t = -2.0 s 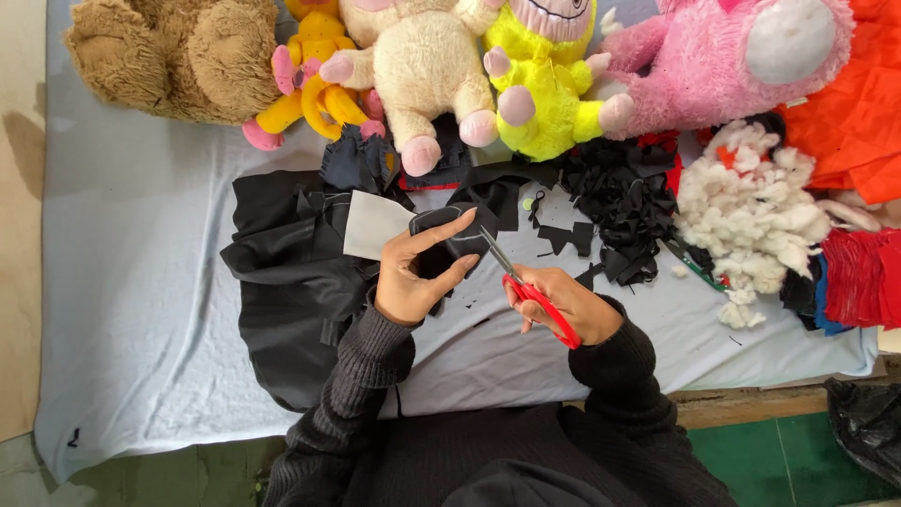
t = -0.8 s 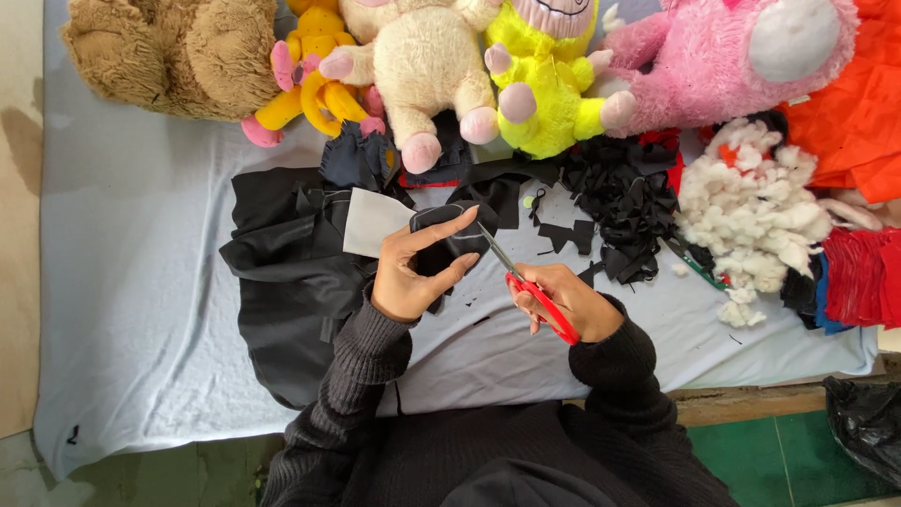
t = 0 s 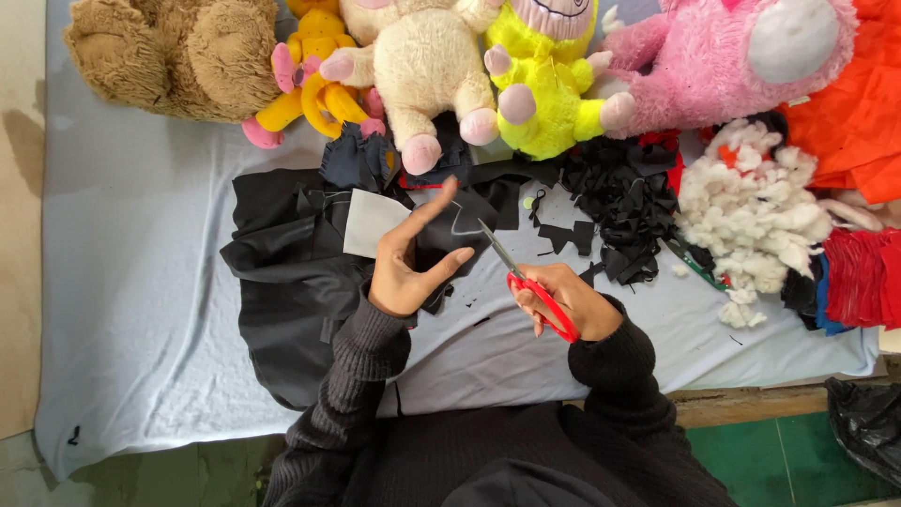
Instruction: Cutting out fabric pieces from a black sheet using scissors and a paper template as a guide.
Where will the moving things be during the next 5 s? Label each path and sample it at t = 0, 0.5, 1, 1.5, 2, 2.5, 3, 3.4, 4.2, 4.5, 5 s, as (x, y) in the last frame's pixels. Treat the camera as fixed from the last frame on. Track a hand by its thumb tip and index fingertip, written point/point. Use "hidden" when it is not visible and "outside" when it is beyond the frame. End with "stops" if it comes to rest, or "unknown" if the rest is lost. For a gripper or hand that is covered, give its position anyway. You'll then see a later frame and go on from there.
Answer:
red-handled scissors: (524, 280) (521, 260) (519, 254) (514, 259) (502, 279) (500, 277) (501, 275) (502, 276) (504, 283) (512, 291) (515, 290)
black fabric piece with chalk outline: (453, 232) (453, 222) (468, 220) (468, 209) (444, 211) (447, 219) (450, 220) (450, 220) (441, 220) (448, 220) (451, 224)
left hand: (471, 248)/(455, 185) (411, 224)/(417, 188) (441, 217)/(450, 193) (447, 224)/(432, 183) (460, 234)/(432, 201) (477, 242)/(438, 205) (480, 245)/(438, 208) (481, 246)/(439, 208) (470, 245)/(439, 201) (476, 254)/(452, 203) (485, 255)/(465, 199)
right hand: (514, 291)/(528, 309) (513, 259)/(509, 286) (514, 251)/(505, 282) (508, 259)/(502, 289) (495, 288)/(489, 301) (495, 289)/(480, 299) (495, 281)/(482, 299) (492, 281)/(486, 304) (501, 295)/(499, 312) (508, 319)/(502, 308) (507, 303)/(502, 308)

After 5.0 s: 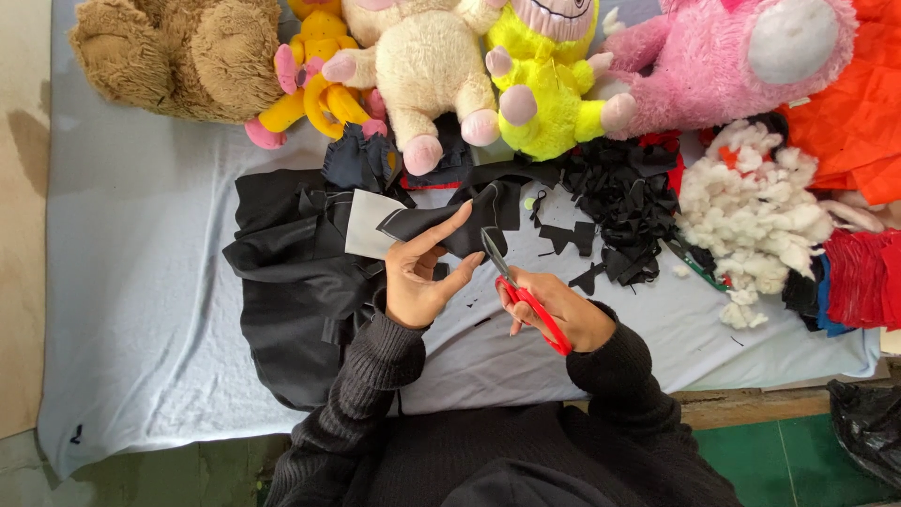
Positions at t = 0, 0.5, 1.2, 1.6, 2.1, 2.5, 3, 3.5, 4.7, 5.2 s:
red-handled scissors: (517, 290) (518, 291) (518, 289) (517, 289) (512, 298) (504, 308) (508, 292) stops
black fabric piece with chalk outline: (453, 224) (453, 224) (450, 223) (450, 223) (440, 219) (451, 220) (438, 211) (436, 212) (438, 215) (445, 219)
left hand: (486, 255)/(467, 199) (486, 255)/(466, 201) (485, 252)/(464, 196) (486, 254)/(462, 197) (460, 240)/(451, 197) (405, 217)/(426, 188) (442, 229)/(443, 194) (461, 242)/(443, 196) (466, 246)/(447, 195) (474, 250)/(455, 197)
right hand: (508, 303)/(504, 308) (507, 297)/(505, 308) (507, 295)/(512, 315) (508, 292)/(518, 314) (515, 338)/(505, 311) (507, 341)/(496, 320) (508, 317)/(499, 312) (516, 310)/(503, 315) (507, 306)/(503, 311) (504, 299)/(498, 305)

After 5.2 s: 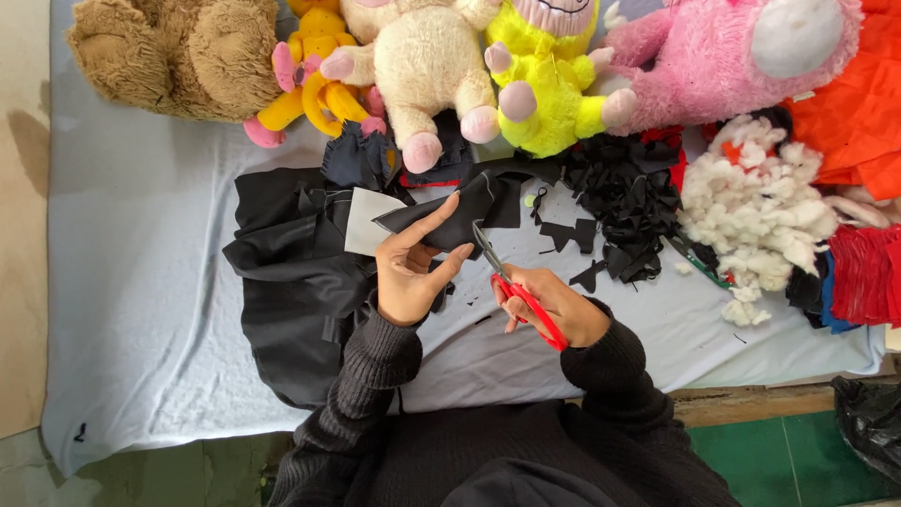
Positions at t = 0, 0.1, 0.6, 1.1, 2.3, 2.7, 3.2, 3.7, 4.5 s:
left hand: (473, 248)/(453, 196) (469, 242)/(447, 189) (460, 253)/(444, 194) (459, 242)/(434, 190) (469, 253)/(441, 199) stops
right hand: (503, 298)/(498, 304) (506, 314)/(500, 306) (525, 323)/(507, 312) (505, 307)/(501, 309) (503, 302)/(497, 308) (502, 302)/(496, 308) (500, 296)/(500, 307) (498, 296)/(504, 312) (504, 307)/(498, 302)

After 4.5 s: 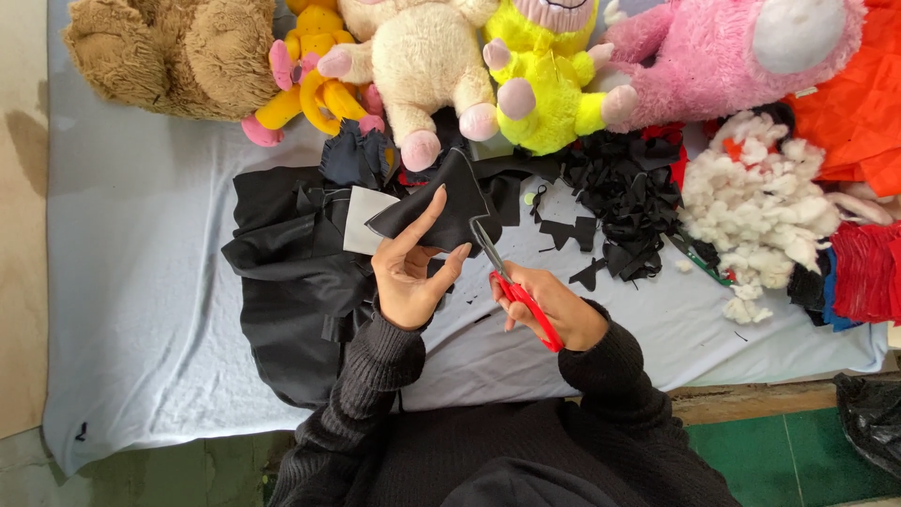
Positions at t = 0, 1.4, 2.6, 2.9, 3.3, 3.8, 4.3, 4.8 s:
black fabric piece with chalk outline: (439, 208) (439, 209) (446, 219) (450, 221) (448, 221) (440, 228) (446, 227) (450, 218)
left hand: (469, 250)/(438, 194) (471, 250)/(437, 193) (484, 261)/(452, 199) (485, 262)/(455, 200) (484, 260)/(451, 198) (461, 249)/(429, 207) (442, 247)/(416, 216) (435, 235)/(395, 177)

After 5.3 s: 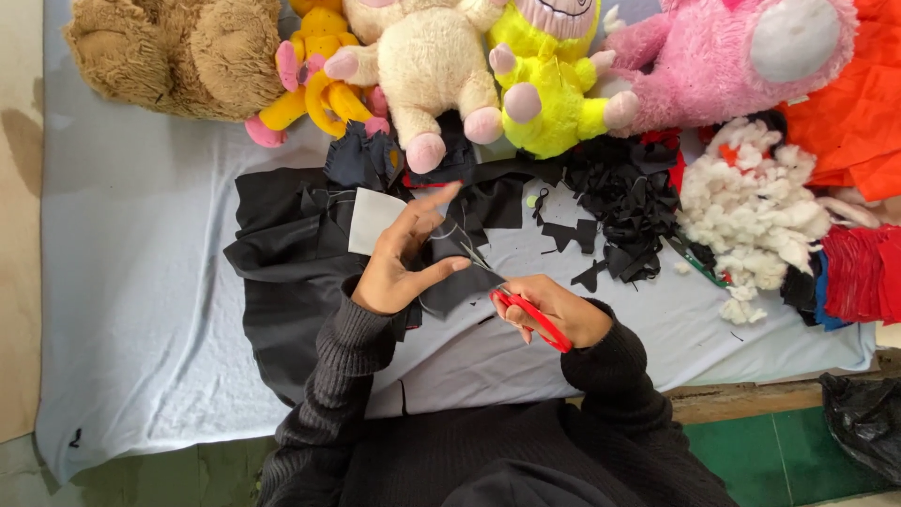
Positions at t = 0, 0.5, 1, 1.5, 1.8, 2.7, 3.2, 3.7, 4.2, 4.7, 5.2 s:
red-handled scissors: (512, 296) (513, 299) (514, 300) (512, 290) (512, 289) (511, 288) (512, 286) (512, 285) (515, 285) (531, 291) (531, 291)
black fabric piece with chalk outline: (453, 268) (456, 255) (457, 255) (457, 236) (457, 237) (460, 238) (460, 237) (461, 237) (458, 238) (461, 263) (464, 271)
left hand: (461, 267)/(449, 190) (469, 269)/(478, 214) (470, 269)/(482, 215) (465, 254)/(471, 206) (473, 250)/(472, 203) (476, 251)/(462, 201) (478, 252)/(459, 201) (480, 251)/(461, 200) (472, 249)/(458, 201) (481, 271)/(488, 215) (476, 281)/(493, 227)
right hand: (504, 307)/(508, 321) (504, 308)/(509, 316) (506, 309)/(518, 320) (508, 301)/(513, 319) (506, 299)/(513, 319) (511, 294)/(514, 315) (512, 293)/(516, 314) (509, 291)/(517, 312) (517, 296)/(511, 310) (533, 315)/(526, 314) (526, 309)/(534, 312)

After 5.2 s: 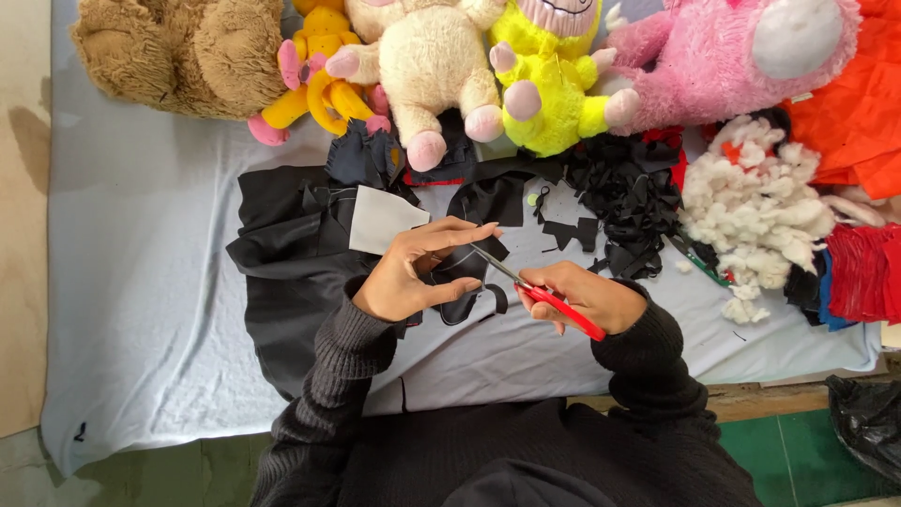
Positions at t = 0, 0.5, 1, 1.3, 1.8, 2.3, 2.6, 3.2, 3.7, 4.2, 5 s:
red-handled scissors: (532, 290) (531, 290) (529, 288) (529, 283) (524, 251) (520, 247) (514, 252) (513, 259) (505, 284) (508, 279) (494, 290)
black fabric piece with chalk outline: (465, 270) (465, 271) (463, 270) (462, 266) (455, 235) (454, 213) (454, 210) (463, 206) (472, 218) (457, 218) (435, 205)
left hand: (477, 280)/(494, 226) (480, 283)/(498, 228) (480, 279)/(497, 219) (475, 279)/(469, 192) (432, 234)/(449, 222) (419, 221)/(431, 202) (422, 222)/(413, 182) (440, 225)/(445, 198) (434, 212)/(456, 189) (453, 221)/(449, 194) (461, 221)/(409, 171)
right hand: (528, 308)/(536, 312) (526, 306)/(533, 310) (526, 298)/(533, 308) (523, 296)/(542, 308) (530, 240)/(526, 283) (524, 231)/(513, 277) (516, 239)/(507, 282) (512, 258)/(505, 289) (492, 291)/(506, 306) (497, 290)/(511, 301) (500, 312)/(481, 312)

